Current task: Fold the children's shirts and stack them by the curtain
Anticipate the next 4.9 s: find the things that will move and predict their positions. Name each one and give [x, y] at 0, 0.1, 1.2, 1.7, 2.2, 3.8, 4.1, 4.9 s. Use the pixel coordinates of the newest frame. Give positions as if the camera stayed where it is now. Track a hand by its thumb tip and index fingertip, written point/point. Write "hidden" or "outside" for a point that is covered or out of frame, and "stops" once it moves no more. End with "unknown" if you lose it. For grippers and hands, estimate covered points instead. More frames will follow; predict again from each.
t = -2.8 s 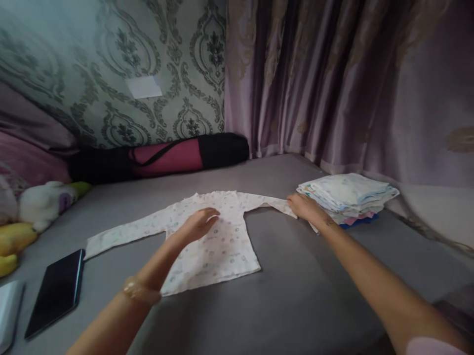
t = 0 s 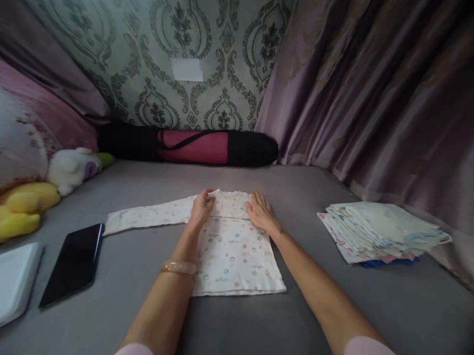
left hand: [214, 198]/[214, 192] [213, 198]/[212, 192] [218, 197]/[216, 193] [227, 205]/[216, 195] [225, 205]/[215, 196] [121, 198]/[112, 202] [136, 181]/[132, 184] [194, 193]/[197, 187]
right hand: [247, 203]/[252, 194] [244, 206]/[250, 195] [233, 207]/[239, 196] [237, 213]/[247, 200] [245, 213]/[254, 201] [186, 209]/[191, 198] [201, 194]/[199, 189] [246, 199]/[244, 199]

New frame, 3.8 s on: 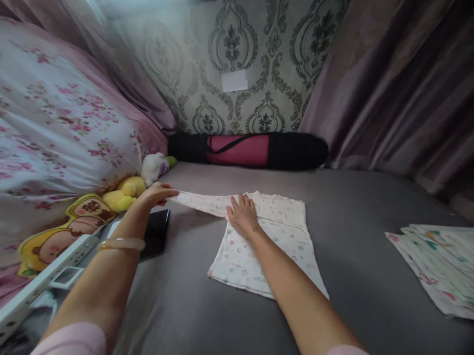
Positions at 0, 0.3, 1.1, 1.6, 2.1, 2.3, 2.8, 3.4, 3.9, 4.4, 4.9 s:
left hand: [181, 192]/[175, 195] [192, 180]/[189, 182] [235, 193]/[238, 188] [246, 205]/[241, 197] [243, 201]/[238, 195] [248, 203]/[248, 196] [253, 213]/[247, 199] [254, 213]/[246, 198] [252, 262]/[252, 239] [221, 294]/[231, 267] [216, 282]/[224, 273]
right hand: [228, 207]/[232, 197] [241, 194]/[239, 189] [286, 204]/[284, 203] [296, 212]/[292, 211] [309, 213]/[303, 207] [275, 210]/[271, 199] [271, 220]/[272, 206] [289, 222]/[287, 208] [290, 278]/[282, 250] [323, 331]/[304, 294] [338, 319]/[312, 299]

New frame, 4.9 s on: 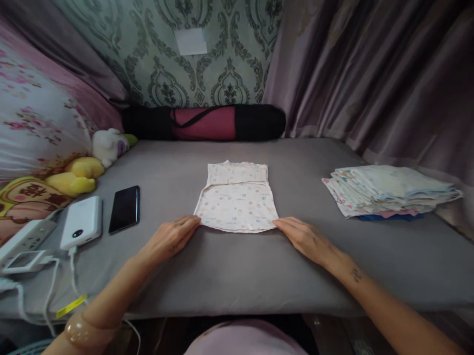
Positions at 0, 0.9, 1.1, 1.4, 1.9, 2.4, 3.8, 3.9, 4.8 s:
white patterned long-sleeved children's shirt: [237, 197] [238, 195] [239, 196] [241, 211] [240, 194] [240, 188] stops
left hand: [195, 229]/[203, 224] [191, 222]/[203, 217] [189, 226]/[203, 219] [182, 248]/[203, 241] [204, 194]/[204, 196] [208, 174]/[210, 177] [237, 186]/[233, 176] [237, 186]/[233, 176] [230, 188]/[223, 177]
right hand: [286, 230]/[270, 225] [292, 221]/[277, 217] [299, 224]/[280, 220] [311, 245]/[289, 240] [287, 196]/[283, 196] [274, 174]/[272, 172] [239, 189]/[235, 178] [239, 189]/[235, 178] [251, 186]/[247, 178]

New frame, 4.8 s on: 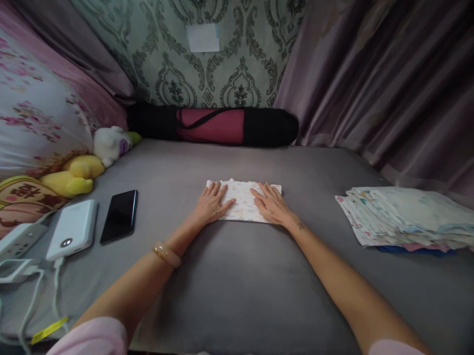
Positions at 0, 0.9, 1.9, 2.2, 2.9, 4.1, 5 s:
left hand: [233, 201]/[226, 186] [247, 202]/[241, 186] [233, 193]/[231, 185] [226, 195]/[219, 184] [240, 200]/[234, 187] [243, 203]/[235, 190] [223, 187]/[222, 183]
right hand: [256, 200]/[252, 189] [257, 196]/[260, 184] [241, 197]/[243, 185] [229, 197]/[230, 184] [244, 198]/[246, 185] [245, 202]/[248, 188] [271, 189]/[268, 185]

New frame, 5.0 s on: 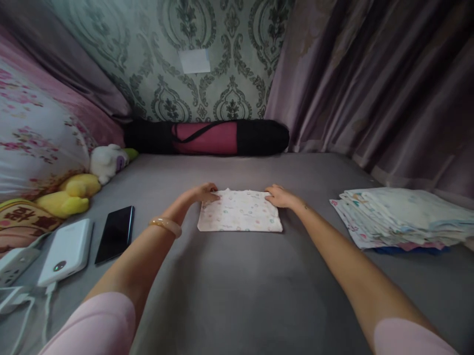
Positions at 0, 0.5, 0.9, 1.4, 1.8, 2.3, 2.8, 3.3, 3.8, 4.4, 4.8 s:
white patterned long-sleeved children's shirt: [240, 210] [242, 207] [259, 194] [252, 227] stops
left hand: [219, 198]/[218, 194] [217, 191]/[218, 182] [219, 195]/[219, 193] [230, 224]/[241, 215] [246, 219]/[242, 206] [244, 218]/[238, 205] [239, 217]/[233, 204] [230, 216]/[226, 203] [224, 215]/[224, 204] [210, 204]/[215, 199] [210, 204]/[216, 199]
right hand: [267, 197]/[263, 193] [274, 195]/[270, 192] [300, 199]/[292, 196] [282, 233]/[267, 221] [253, 222]/[249, 206] [256, 219]/[253, 204] [261, 217]/[259, 204] [273, 217]/[273, 204] [237, 223]/[242, 206] [223, 223]/[227, 207] [213, 225]/[217, 208]

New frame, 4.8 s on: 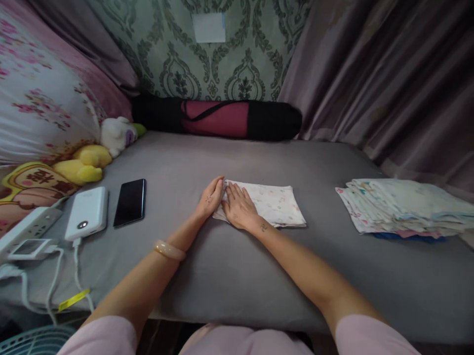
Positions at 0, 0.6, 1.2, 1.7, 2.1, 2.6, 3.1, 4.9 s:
white patterned long-sleeved children's shirt: [258, 203] [258, 203] [256, 206] [330, 205] [439, 195] [428, 196] [414, 198] [414, 200]
left hand: [221, 181]/[225, 178] [223, 192]/[216, 189] [233, 197]/[224, 198] [313, 183]/[300, 173] [416, 180]/[403, 167] [398, 195]/[389, 185] [408, 205]/[388, 188] [162, 219]/[132, 213]
right hand: [223, 201]/[226, 187] [299, 199]/[296, 201] [288, 205]/[290, 203] [371, 200]/[372, 194] outside outside/[467, 184] [447, 185]/[442, 184] [295, 233]/[288, 213]

